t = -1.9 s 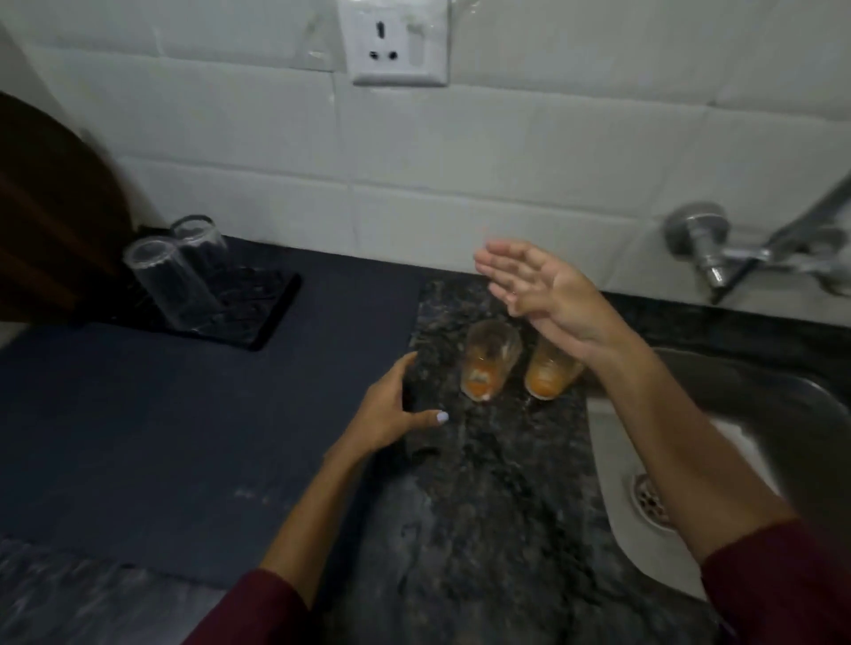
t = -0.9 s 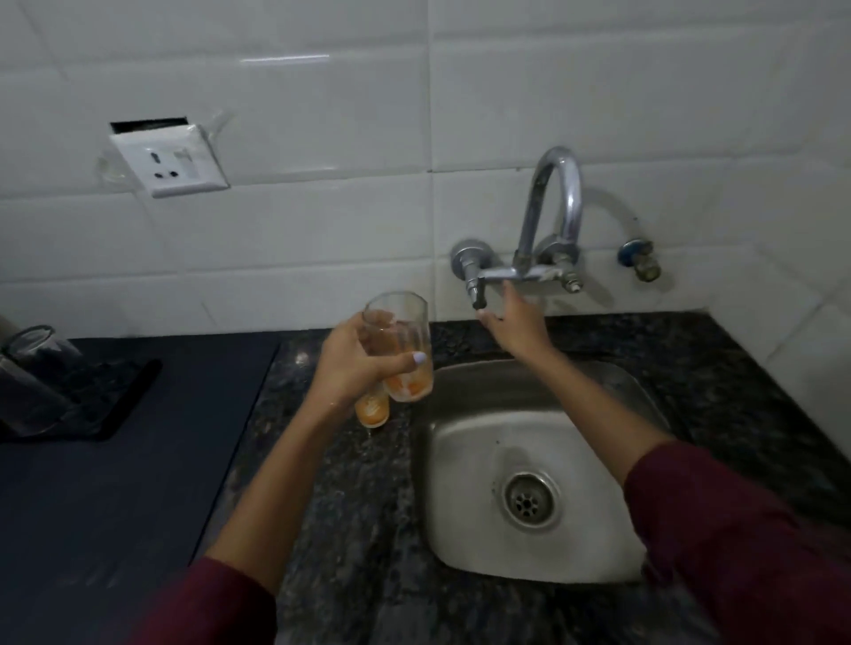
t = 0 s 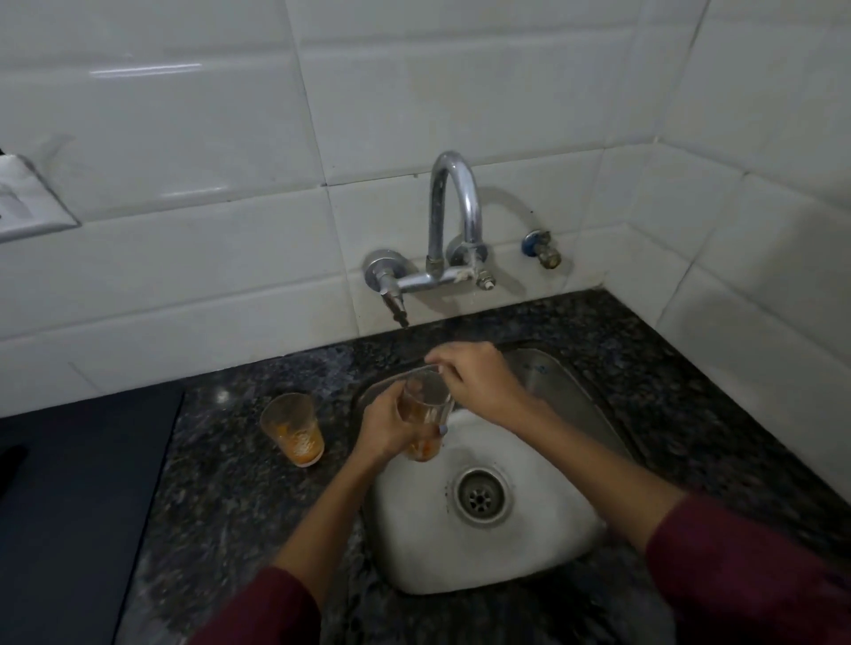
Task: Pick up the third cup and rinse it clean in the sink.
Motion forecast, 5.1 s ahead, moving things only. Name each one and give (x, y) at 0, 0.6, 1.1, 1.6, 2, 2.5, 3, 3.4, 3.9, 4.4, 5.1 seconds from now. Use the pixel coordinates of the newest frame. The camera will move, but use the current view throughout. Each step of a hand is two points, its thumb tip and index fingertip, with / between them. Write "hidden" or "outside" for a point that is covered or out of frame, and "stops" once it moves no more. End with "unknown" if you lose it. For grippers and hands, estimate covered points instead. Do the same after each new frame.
clear drinking glass: (424, 416) (451, 373) (450, 380) (445, 371) (444, 383) (444, 381) (448, 388) (458, 428) (456, 460) (467, 407) (469, 393)
left hand: (452, 429)/(426, 387) (449, 381)/(437, 369) (428, 356)/(436, 362) (429, 346)/(443, 355) (426, 357)/(441, 369) (425, 353)/(438, 365) (432, 360)/(446, 371) (453, 384)/(472, 412) (454, 425)/(480, 463) (494, 426)/(473, 386) (497, 409)/(466, 366)
right hand: (443, 365)/(427, 354) (467, 355)/(458, 362) (452, 367)/(449, 365) (449, 379)/(435, 372) (463, 410)/(434, 398) (466, 404)/(442, 395) (475, 399)/(452, 393) (474, 415)/(465, 406) (464, 434)/(455, 431) (482, 369)/(473, 387) (485, 368)/(471, 377)

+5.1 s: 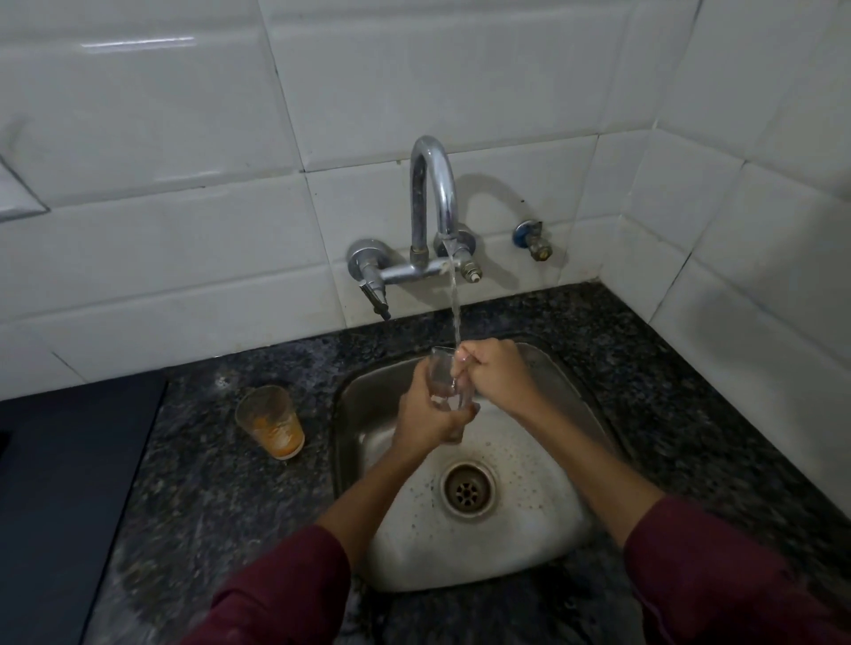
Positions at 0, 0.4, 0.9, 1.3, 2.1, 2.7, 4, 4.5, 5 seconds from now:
clear drinking glass: (449, 390) (447, 387) (448, 370) (452, 354) (454, 405) (453, 404) (449, 374) (456, 355) (449, 363)
left hand: (477, 407)/(448, 362) (469, 396)/(463, 367) (468, 378)/(462, 343) (482, 369)/(443, 320) (478, 372)/(457, 375) (430, 372)/(441, 377) (434, 329)/(442, 349) (417, 336)/(445, 349) (465, 345)/(439, 337)
right hand: (465, 364)/(450, 374) (466, 340)/(459, 361) (464, 322)/(457, 342) (469, 326)/(454, 337) (464, 354)/(450, 367) (439, 412)/(460, 368) (444, 414)/(446, 325) (448, 356)/(447, 338) (469, 363)/(467, 343)

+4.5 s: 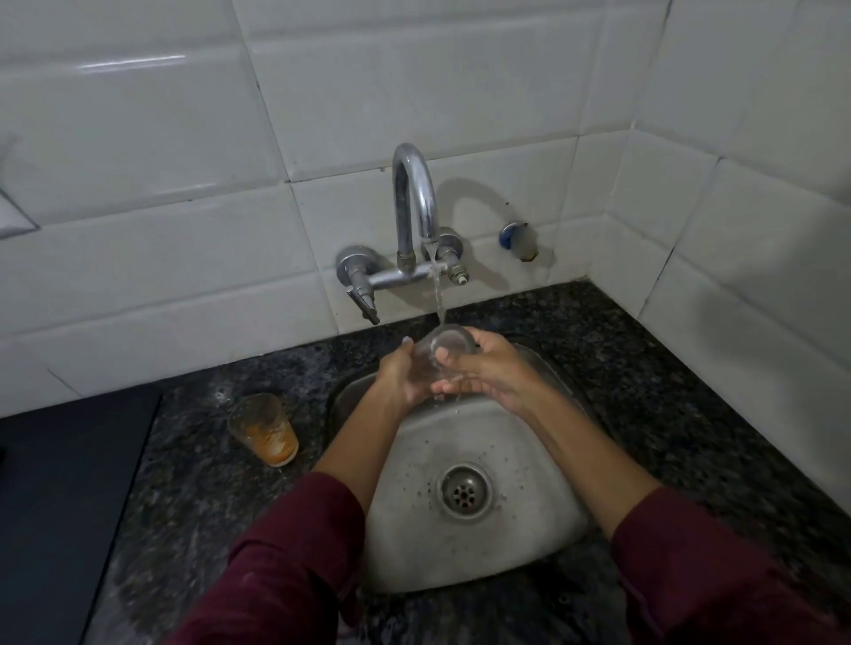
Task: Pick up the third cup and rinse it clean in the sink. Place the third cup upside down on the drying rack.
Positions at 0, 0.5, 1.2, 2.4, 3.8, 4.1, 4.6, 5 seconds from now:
clear drinking glass: (444, 356) (438, 365) (446, 430) (482, 400) outside outside outside outside
metal tap handle: (364, 302) (364, 302) (364, 302) (363, 289) hidden hidden hidden (306, 313)
left hand: (406, 339)/(435, 351) (453, 347)/(429, 339) (472, 437)/(436, 408) (373, 320)/(360, 306) outside outside (13, 549)/outside (259, 473)/(223, 407)
right hand: (435, 358)/(433, 340) (457, 364)/(455, 345) (435, 459)/(443, 412) (501, 426)/(491, 378) outside outside outside (242, 409)/(234, 385)

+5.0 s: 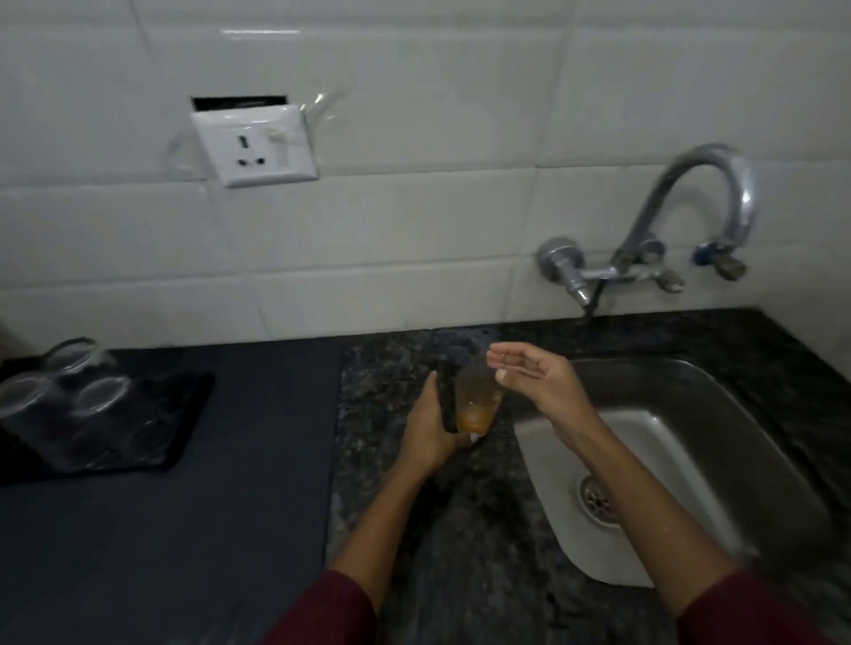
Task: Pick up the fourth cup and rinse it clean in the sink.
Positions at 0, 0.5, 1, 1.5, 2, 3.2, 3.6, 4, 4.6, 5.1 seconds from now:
clear drinking glass: (477, 399) (542, 373) (588, 391) (663, 374) (646, 371) (621, 386) (630, 393) (634, 405) (656, 468) (670, 413)
left hand: (479, 440)/(433, 372) (563, 392)/(528, 365) (612, 409)/(575, 374) (679, 393)/(641, 360) (612, 353)/(621, 361) (611, 359)/(607, 369) (606, 364)/(613, 372) (607, 377)/(624, 398) (670, 432)/(702, 469) (692, 418)/(671, 406)
right hand: (496, 377)/(490, 353) (579, 296)/(601, 274) (603, 325)/(607, 294) (673, 372)/(664, 376) (649, 372)/(638, 367) (642, 408)/(621, 390) (643, 429)/(595, 398) (652, 426)/(630, 408) (654, 443)/(647, 440) (682, 374)/(676, 393)

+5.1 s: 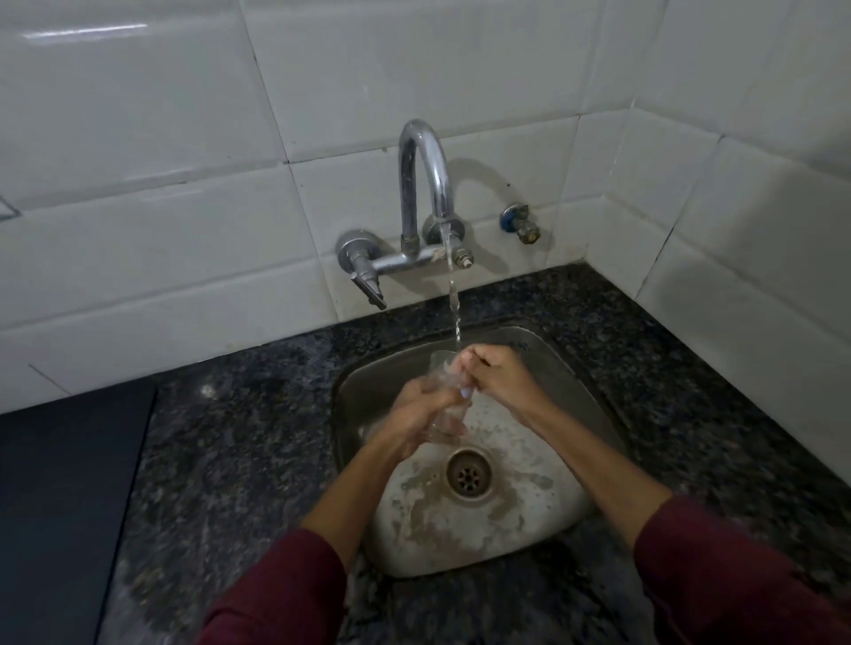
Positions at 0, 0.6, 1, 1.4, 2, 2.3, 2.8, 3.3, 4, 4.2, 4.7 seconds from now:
clear drinking glass: (448, 395) (449, 377) (457, 361) (449, 363) (447, 363) (453, 368) (454, 393) (455, 442) (454, 362) (462, 365) (462, 369)
left hand: (472, 395)/(464, 384) (475, 380)/(471, 361) (481, 372)/(444, 331) (470, 384)/(442, 340) (474, 378)/(453, 346) (481, 381)/(446, 341) (485, 397)/(441, 354) (457, 396)/(472, 434) (436, 333)/(450, 344) (437, 330)/(448, 336) (450, 336)/(462, 346)
right hand: (459, 353)/(452, 374) (462, 331)/(452, 351) (457, 325)/(447, 341) (452, 326)/(446, 346) (457, 329)/(445, 348) (460, 337)/(450, 352) (457, 347)/(448, 365) (450, 404)/(443, 401) (443, 403)/(454, 318) (450, 386)/(435, 333) (447, 400)/(445, 336)

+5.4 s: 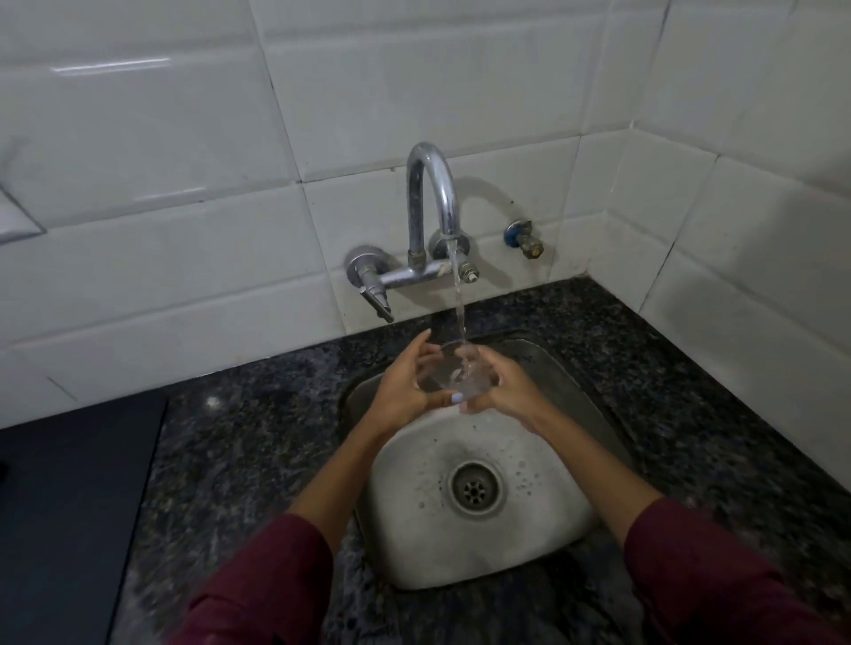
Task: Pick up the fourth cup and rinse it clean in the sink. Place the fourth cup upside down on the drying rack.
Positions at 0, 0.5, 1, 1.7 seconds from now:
clear drinking glass: (455, 374) (481, 379) (475, 403) (351, 393)
left hand: (461, 401)/(427, 333) (388, 299)/(355, 281) (438, 417)/(415, 353) (363, 433)/(341, 392)
right hand: (459, 411)/(456, 355) (488, 407)/(492, 357) (472, 425)/(463, 347) (327, 405)/(346, 361)

